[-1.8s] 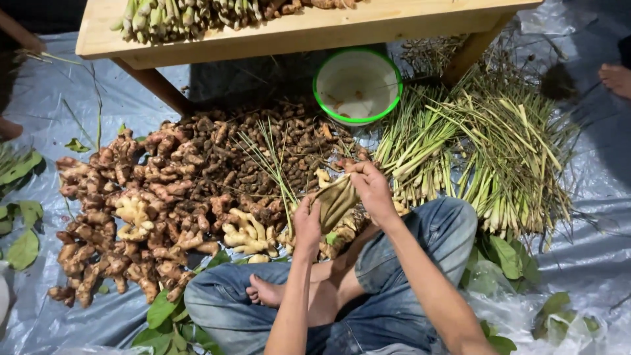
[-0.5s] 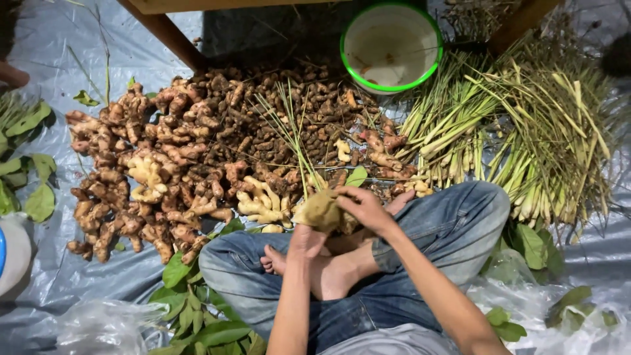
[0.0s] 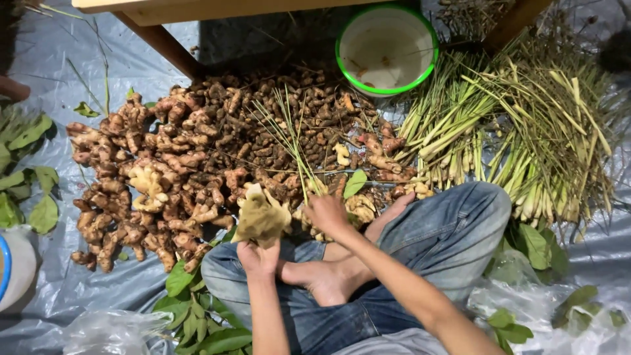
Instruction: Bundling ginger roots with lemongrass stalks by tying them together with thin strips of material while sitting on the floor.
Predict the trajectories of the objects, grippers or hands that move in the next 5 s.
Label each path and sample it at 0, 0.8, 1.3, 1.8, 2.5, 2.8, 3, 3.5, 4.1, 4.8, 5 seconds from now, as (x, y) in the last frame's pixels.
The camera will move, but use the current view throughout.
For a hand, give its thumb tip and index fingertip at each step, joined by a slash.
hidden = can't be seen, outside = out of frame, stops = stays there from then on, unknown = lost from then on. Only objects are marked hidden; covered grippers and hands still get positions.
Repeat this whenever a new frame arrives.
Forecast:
stained tan cloth: (261, 217) (322, 201) (342, 196) (340, 192) (346, 190) (343, 188) (342, 192) (350, 192) (344, 189) (334, 182) (335, 177)
lemongrass stalk: (294, 151) (298, 150) (320, 134) (313, 129) (322, 130) (328, 135) (325, 143) (322, 137) (315, 140) (317, 130) (308, 147)
left hand: (257, 223)/(268, 214) (326, 204)/(324, 196) (348, 202)/(347, 194) (349, 192)/(344, 182) (350, 197)/(349, 185) (346, 198)/(350, 189) (346, 195)/(351, 186) (351, 202)/(355, 190) (344, 199)/(341, 189) (337, 185)/(338, 180) (326, 175)/(328, 176)
right hand: (304, 209)/(310, 207) (340, 199)/(335, 196) (355, 194)/(350, 191) (359, 189)/(358, 190) (359, 192)/(359, 194) (360, 197)/(361, 202) (361, 203)/(363, 207) (364, 200)/(362, 197) (360, 193)/(360, 193) (343, 197)/(352, 199) (343, 200)/(349, 206)

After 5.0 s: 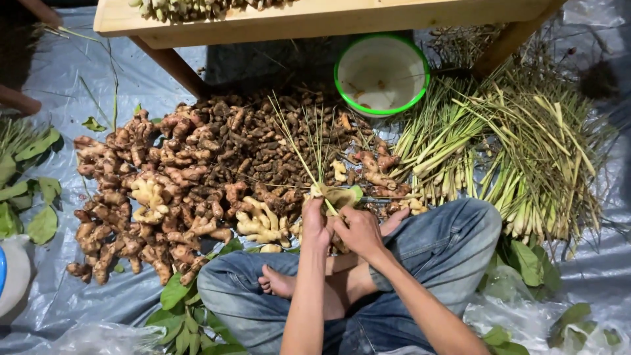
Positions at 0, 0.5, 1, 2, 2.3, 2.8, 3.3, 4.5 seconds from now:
stained tan cloth: (331, 195) (333, 197) (329, 196) (306, 170) (277, 158) (248, 159) (275, 125) (288, 178)
lemongrass stalk: (306, 166) (322, 154) (304, 161) (320, 189) (332, 194) (400, 163) (397, 31) hidden
left hand: (323, 193)/(325, 194) (334, 201)/(337, 206) (334, 198)/(334, 206) (295, 166)/(297, 164) (262, 153)/(264, 149) (235, 153)/(234, 148) (269, 123)/(271, 114) (270, 184)/(281, 174)
right hand: (338, 217)/(344, 223) (338, 209)/(345, 213) (342, 208)/(346, 211) (372, 233)/(369, 235) (400, 233)/(394, 233) (464, 185)/(456, 177) (408, 95)/(402, 83) (303, 2)/(300, 21)

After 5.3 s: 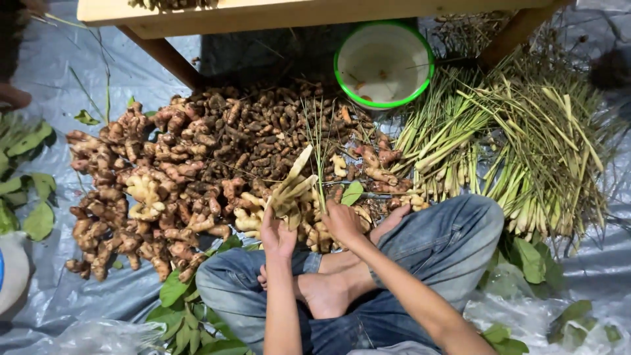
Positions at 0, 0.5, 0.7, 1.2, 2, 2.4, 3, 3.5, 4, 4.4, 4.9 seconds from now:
stained tan cloth: (291, 194) (292, 198) (291, 199) (305, 198) (311, 194) (314, 195) (315, 198) (316, 198) (313, 200) (315, 198) (320, 198)
lemongrass stalk with forked leaves: (320, 173) (315, 166) (317, 152) (299, 141) (275, 158) (278, 157) (295, 158) (305, 159) (318, 158) (304, 168) (290, 170)
left hand: (268, 207)/(276, 200) (273, 211)/(282, 205) (266, 213)/(275, 204) (300, 216)/(298, 206) (310, 210)/(308, 205) (312, 211)/(309, 205) (314, 210)/(312, 205) (318, 211)/(313, 203) (311, 210)/(309, 202) (315, 211)/(312, 204) (319, 206)/(316, 200)
right hand: (323, 217)/(329, 213) (316, 213)/(328, 201) (324, 204)/(330, 201) (331, 203)/(327, 192) (317, 212)/(318, 211) (323, 212)/(322, 215) (325, 220)/(323, 226) (327, 218)/(326, 214) (335, 212)/(330, 212) (335, 218)/(330, 223) (331, 215)/(330, 217)

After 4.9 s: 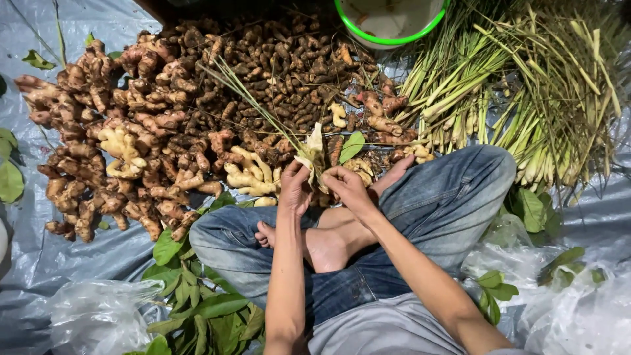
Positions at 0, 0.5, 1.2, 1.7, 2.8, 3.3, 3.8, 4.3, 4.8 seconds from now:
lemongrass stalk with forked leaves: (276, 124) (277, 131) (274, 135) (277, 136) (272, 125) (281, 112) (286, 114) (278, 108) (303, 109)
left hand: (310, 164)/(306, 158) (310, 166)/(306, 157) (305, 160)/(305, 155) (309, 153)/(309, 150) (313, 150)/(306, 143) (307, 141)/(304, 134) (302, 137)/(303, 139) (291, 134)/(292, 137) (318, 141)/(314, 147)
right hand: (324, 175)/(323, 176) (327, 173)/(327, 171) (337, 170)/(338, 171) (345, 173)/(345, 172) (334, 168)/(330, 154) (339, 164)/(334, 161) (338, 169)/(336, 165) (343, 172)/(338, 163) (330, 168)/(328, 160)

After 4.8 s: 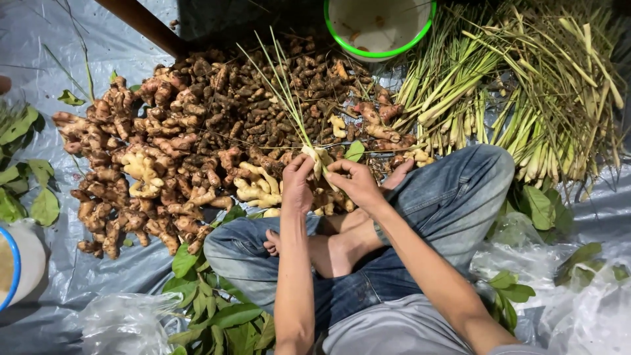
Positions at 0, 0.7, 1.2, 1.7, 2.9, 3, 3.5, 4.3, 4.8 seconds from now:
stained tan cloth: (317, 162) (315, 162) (302, 157) (311, 155) (311, 154) (311, 154) (308, 155) (321, 159) (320, 160)
lemongrass stalk with forked leaves: (299, 123) (287, 133) (263, 129) (287, 125) (291, 127) (290, 127) (289, 129) (305, 122) (294, 122)
left hand: (315, 153)/(312, 158) (304, 151)/(306, 151) (283, 144)/(286, 141) (304, 145)/(303, 146) (300, 147)/(301, 147) (299, 146)/(300, 147) (296, 148)/(296, 148) (306, 156)/(310, 154) (300, 152)/(307, 148)
right hand: (327, 177)/(325, 170) (342, 165)/(340, 166) (344, 175)/(342, 176) (328, 178)/(324, 164) (329, 179)/(330, 172) (329, 181)/(329, 171) (325, 192)/(326, 187) (326, 193)/(334, 195) (326, 194)/(334, 198)

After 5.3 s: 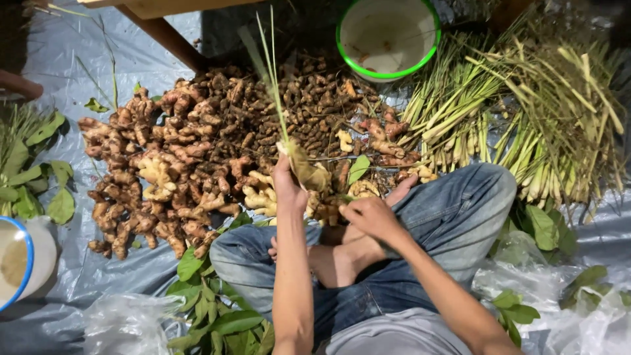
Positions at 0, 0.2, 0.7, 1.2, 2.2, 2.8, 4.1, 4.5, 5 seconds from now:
stained tan cloth: (309, 171) (316, 173) (320, 168) (329, 173) (322, 170) (323, 173) (327, 177) (321, 177) (275, 152)
lemongrass stalk with forked leaves: (282, 123) (300, 128) (304, 133) (306, 131) (288, 138) (290, 139) (302, 149) (295, 161) (291, 170)
left hand: (293, 152)/(296, 150) (302, 157)/(308, 156) (314, 165)/(316, 160) (331, 180)/(329, 175) (318, 164)/(316, 163) (315, 162)/(315, 168) (322, 173)/(327, 176) (300, 160)/(304, 166) (256, 135)/(260, 142)
right hand: (347, 212)/(354, 218) (352, 189)/(354, 197) (333, 193)/(333, 189) (342, 183)/(336, 191) (340, 192)/(339, 193) (339, 205)/(337, 209) (334, 198)/(340, 208) (341, 219)/(343, 228) (361, 225)/(366, 234)

